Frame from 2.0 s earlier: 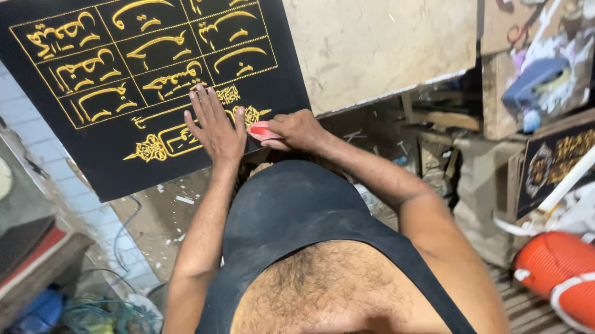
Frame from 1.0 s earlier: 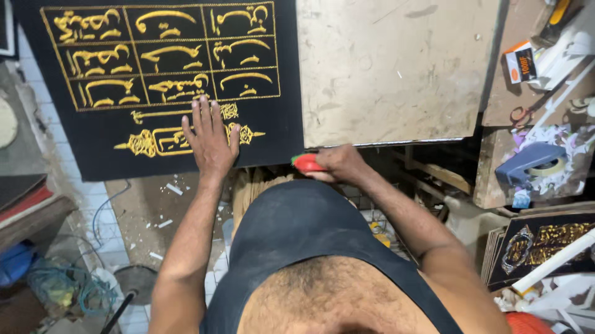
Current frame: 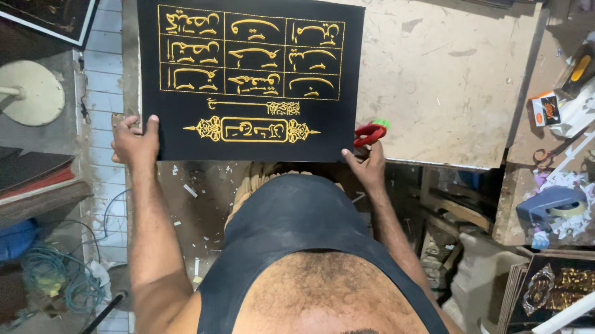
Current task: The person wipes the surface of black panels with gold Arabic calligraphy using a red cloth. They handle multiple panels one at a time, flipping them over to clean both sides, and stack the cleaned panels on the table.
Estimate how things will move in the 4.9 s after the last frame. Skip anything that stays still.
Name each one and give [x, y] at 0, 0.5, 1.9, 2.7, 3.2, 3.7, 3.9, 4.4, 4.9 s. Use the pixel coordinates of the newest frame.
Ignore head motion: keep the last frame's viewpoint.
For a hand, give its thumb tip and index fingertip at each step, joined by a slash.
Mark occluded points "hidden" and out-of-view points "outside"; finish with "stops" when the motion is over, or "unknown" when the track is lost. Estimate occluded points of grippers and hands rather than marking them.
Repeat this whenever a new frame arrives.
red hand brush with green bristles: [370, 134] [393, 177] [331, 105] [154, 6] [265, 3] [385, 79] [246, 54] [375, 133] [361, 154]
black panel with gold calligraphy grid: [251, 78] [258, 33] [246, 65] [240, 72] stops
left hand: [155, 122]/[137, 121] [132, 91]/[136, 72] [147, 87]/[141, 78] [145, 90]/[140, 75] [143, 86]/[137, 71] [141, 79]/[135, 62] [142, 82]/[135, 66] stops
right hand: [345, 151]/[361, 139] [376, 176]/[382, 178] [315, 111]/[338, 102] [167, 26]/outside [250, 30]/[247, 14] [375, 69]/[391, 59] [235, 79]/[237, 64] [368, 125]/[385, 120] [359, 147]/[373, 142]

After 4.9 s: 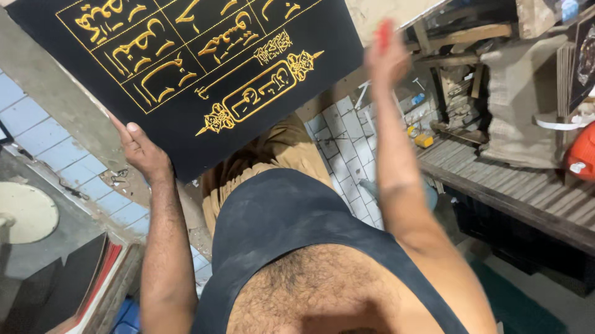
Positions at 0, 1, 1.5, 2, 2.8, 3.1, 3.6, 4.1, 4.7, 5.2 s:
red hand brush with green bristles: [383, 37] [179, 166] [87, 46] [83, 70] [78, 108] outside [290, 25] [413, 109] [419, 123] [435, 117]
black panel with gold calligraphy grid: [205, 46] [205, 46] [205, 46] [205, 46] [205, 46] [205, 46] [205, 46] [203, 40] outside hidden
left hand: [131, 128]/[109, 113] [181, 179]/[167, 176] [186, 183]/[176, 177] [188, 182]/[181, 176] [160, 145]/[141, 147] [157, 143]/[145, 149] [154, 141]/[139, 146] [129, 156]/[108, 153] outside [126, 81]/[101, 85]
right hand: [377, 32]/[390, 15] [199, 175]/[160, 164] [99, 56]/[106, 53] [55, 33]/[56, 20] [96, 110]/[58, 88] outside [290, 38]/[292, 11] [413, 102]/[419, 101] [412, 123]/[424, 113] [426, 114]/[437, 108]

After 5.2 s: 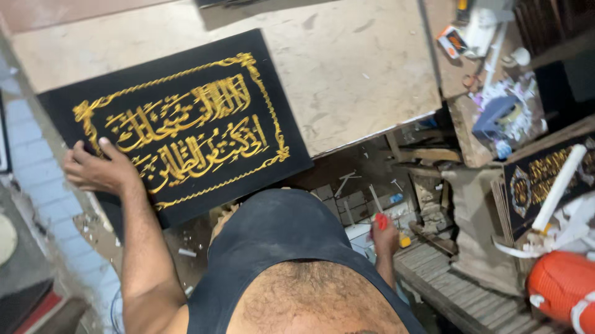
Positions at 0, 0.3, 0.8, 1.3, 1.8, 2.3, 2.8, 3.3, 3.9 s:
red hand brush with green bristles: [381, 222] [344, 130] [63, 141] [259, 47] [263, 99] [140, 175] [227, 148] [360, 154] [116, 277]
left hand: [104, 147]/[81, 147] [87, 165]/[75, 162] [81, 170]/[72, 164] [85, 170]/[74, 163] [85, 167]/[75, 160] [84, 169]/[74, 161] [82, 169]/[73, 163] [86, 164]/[75, 156] [88, 175]/[74, 168]
right hand: [373, 217]/[385, 214] [333, 133]/[351, 116] [71, 161]/[47, 137] [254, 51]/[262, 29] [260, 98]/[268, 81] [159, 193]/[138, 179] [233, 158]/[237, 140] [352, 145]/[368, 136] [137, 286]/[105, 283]

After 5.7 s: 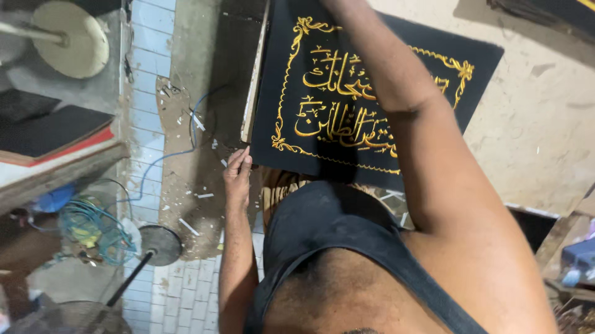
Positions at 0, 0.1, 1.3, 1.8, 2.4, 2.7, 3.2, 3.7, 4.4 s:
red hand brush with green bristles: hidden hidden [521, 64] [437, 68] [273, 151] [448, 192] [374, 247] [403, 236] [436, 250]
black panel with gold calligraphy and ornate border: [367, 100] [367, 100] [367, 100] [367, 100] [367, 100] [367, 100] [371, 106] [463, 152] outside
left hand: [249, 161]/[249, 152] [249, 161]/[248, 154] [245, 156]/[243, 148] [244, 156]/[242, 148] [245, 156]/[243, 146] [248, 155]/[245, 140] [256, 157]/[253, 143] [352, 204]/[357, 178] [483, 87]/[474, 79]
right hand: [287, 18]/outside [282, 45]/[269, 24] [500, 68]/[519, 59] [429, 72]/[436, 76] [285, 159]/[277, 144] [429, 186]/[445, 183] [376, 248]/[380, 249] [398, 235]/[404, 235] [432, 246]/[441, 245]

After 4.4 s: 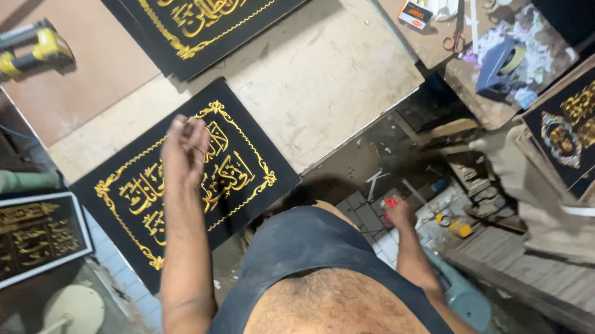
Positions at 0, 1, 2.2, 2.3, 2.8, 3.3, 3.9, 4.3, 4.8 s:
red hand brush with green bristles: [390, 203] [155, 179] [162, 162] [269, 111] [193, 174] [149, 255] [268, 151] [143, 319] [150, 226]
left hand: [176, 126]/[185, 122] [119, 235]/[106, 229] [109, 236]/[98, 228] [108, 236]/[97, 228] [109, 237]/[98, 229] [110, 236]/[99, 229] [110, 236]/[95, 229] [111, 241]/[103, 231] [150, 294]/[144, 290]
right hand: [381, 204]/[392, 194] [161, 190]/[149, 169] [175, 176]/[166, 160] [255, 108]/[260, 91] [204, 178]/[195, 163] [160, 252]/[160, 243] [258, 154]/[268, 136] [161, 328]/[132, 327] [160, 223]/[151, 218]

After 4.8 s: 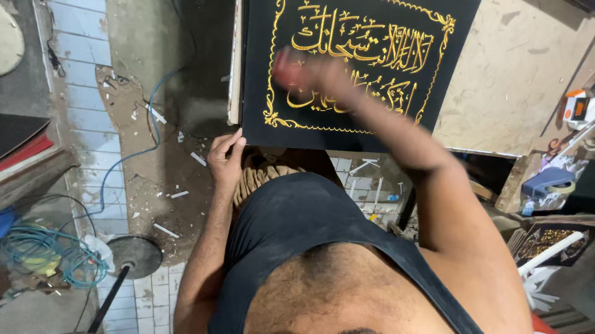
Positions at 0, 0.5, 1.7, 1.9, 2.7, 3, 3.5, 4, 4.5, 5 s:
red hand brush with green bristles: [286, 71] [258, 64] outside [510, 36] [506, 150] [446, 199] [424, 213] [408, 234] [478, 175] [272, 6]
black panel with gold calligraphy and ornate border: [353, 63] [353, 63] [353, 63] [353, 63] [349, 66] [387, 68] outside hidden hidden hidden
left hand: [243, 141]/[239, 131] [244, 142]/[241, 132] [256, 58]/[243, 51] [252, 57]/[239, 51] [238, 55]/[226, 56] [261, 62]/[231, 39] outside [420, 6]/outside [255, 45]/[244, 30] [256, 48]/[249, 29]
right hand: [299, 79]/[296, 65] [270, 86]/[263, 76] outside [516, 16]/[503, 26] [503, 147]/[519, 142] [443, 195]/[457, 192] [422, 210]/[432, 206] [408, 226]/[418, 226] [469, 172]/[488, 170] [270, 30]/outside

